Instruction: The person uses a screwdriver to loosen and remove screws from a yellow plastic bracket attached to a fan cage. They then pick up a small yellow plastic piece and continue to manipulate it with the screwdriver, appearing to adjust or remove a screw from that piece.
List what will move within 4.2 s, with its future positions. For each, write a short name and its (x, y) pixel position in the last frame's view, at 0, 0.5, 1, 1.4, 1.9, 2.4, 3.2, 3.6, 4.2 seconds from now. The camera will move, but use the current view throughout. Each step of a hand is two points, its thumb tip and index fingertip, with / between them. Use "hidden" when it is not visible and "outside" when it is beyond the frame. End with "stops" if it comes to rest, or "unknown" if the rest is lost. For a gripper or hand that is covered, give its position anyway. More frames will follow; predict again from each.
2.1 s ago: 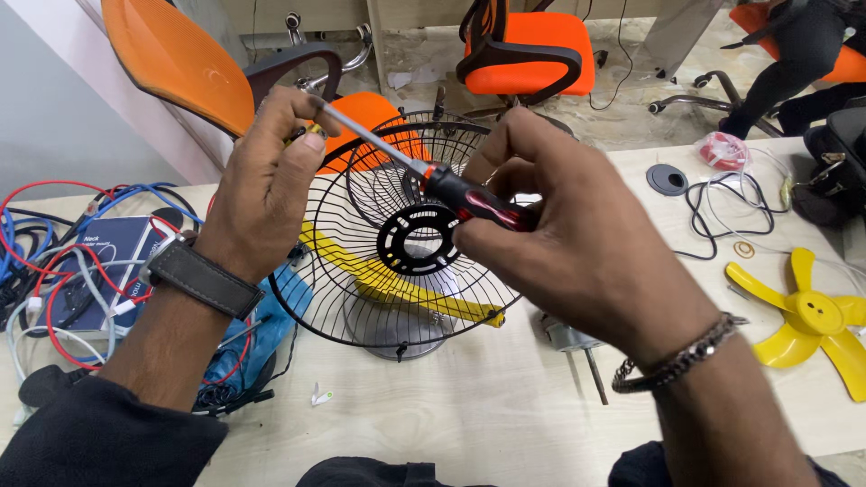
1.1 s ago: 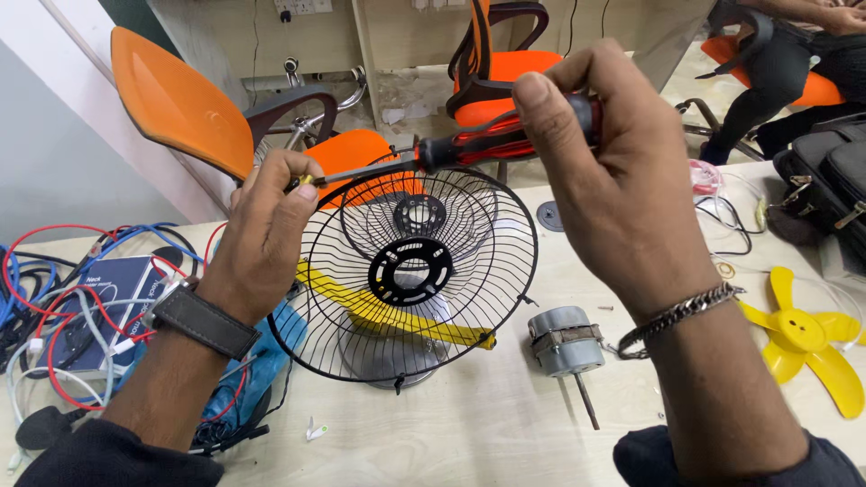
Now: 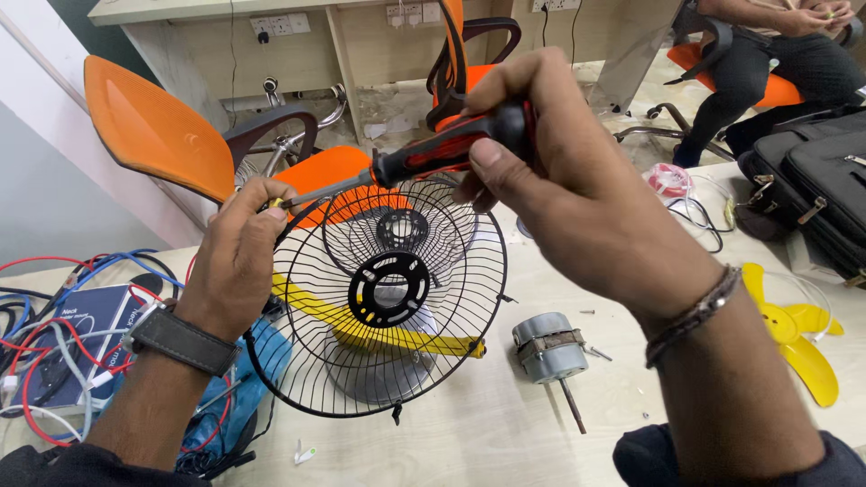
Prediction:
red and black screwdriver: (395, 166) (368, 153) (385, 159) (395, 154) (391, 153) (396, 150) (402, 162) (394, 149) (399, 149)
left hand: (272, 208)/(286, 210) (269, 197)/(283, 201) (265, 196)/(276, 207) (273, 202)/(285, 206) (270, 201)/(283, 208) (281, 204)/(295, 204) (275, 203)/(285, 210) (286, 205)/(296, 214) (290, 206)/(303, 210)
right hand: (460, 124)/(477, 118) (432, 113)/(457, 87) (464, 142)/(466, 105) (431, 115)/(453, 116) (450, 89)/(452, 71) (480, 112)/(490, 91) (486, 108)/(495, 92) (469, 84)/(472, 89) (471, 85)/(475, 88)

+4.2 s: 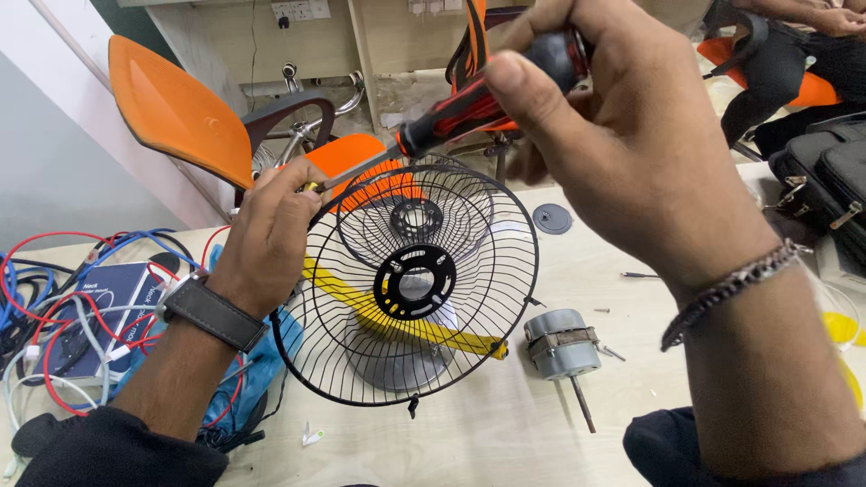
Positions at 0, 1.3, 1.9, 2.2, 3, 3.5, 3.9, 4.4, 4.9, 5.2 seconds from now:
red and black screwdriver: (421, 135) (424, 134) (415, 127) (432, 123) (415, 108) (410, 97) (411, 101) (409, 107) (406, 108) (404, 119)
left hand: (306, 192)/(318, 196) (307, 188)/(315, 201) (306, 187)/(317, 202) (314, 191)/(319, 208) (315, 187)/(327, 202) (326, 180)/(340, 177) (327, 181)/(338, 180) (319, 183)/(336, 189) (312, 187)/(328, 167) (305, 184)/(321, 187)
right hand: (499, 69)/(502, 75) (505, 92)/(512, 46) (511, 96)/(504, 38) (507, 40)/(520, 20) (495, 38)/(476, 30) (483, 32)/(482, 26) (500, 41)/(471, 43) (485, 41)/(469, 35) (467, 51)/(457, 44) (455, 66)/(459, 66)

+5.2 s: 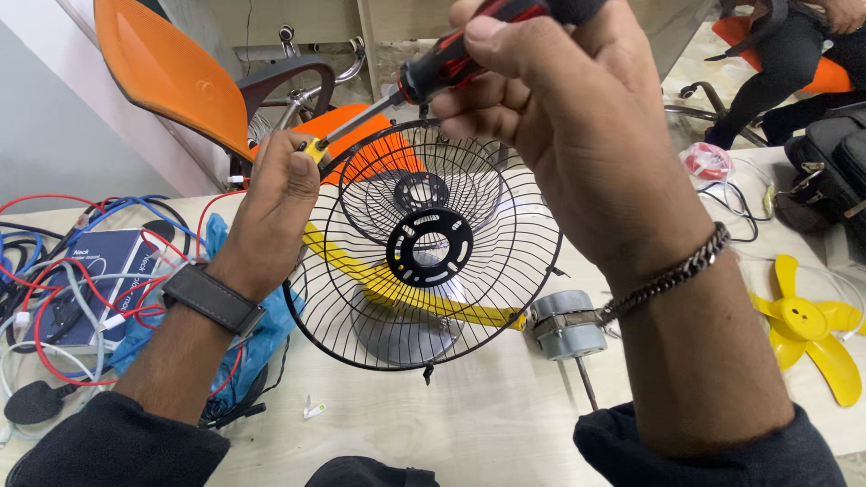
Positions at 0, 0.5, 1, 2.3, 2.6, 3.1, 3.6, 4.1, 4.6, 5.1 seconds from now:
red and black screwdriver: (422, 77) (431, 64) (441, 57) (455, 115) (465, 132) (467, 161) (447, 194) (442, 187) (443, 181) (436, 185)
left hand: (306, 153)/(322, 157) (301, 156)/(325, 153) (301, 151)/(333, 158) (308, 158)/(342, 157) (300, 166)/(338, 165) (295, 172)/(320, 160) (280, 157)/(308, 150) (290, 158)/(312, 151) (280, 165)/(310, 140) (289, 175)/(278, 153)
right hand: (484, 15)/(484, 18) outside/(474, 8) outside (529, 29)/(581, 26) (600, 77)/(596, 70) (557, 168)/(577, 148) (506, 209)/(516, 201) (504, 186)/(512, 191) (519, 179)/(554, 126) (516, 153)/(526, 174)

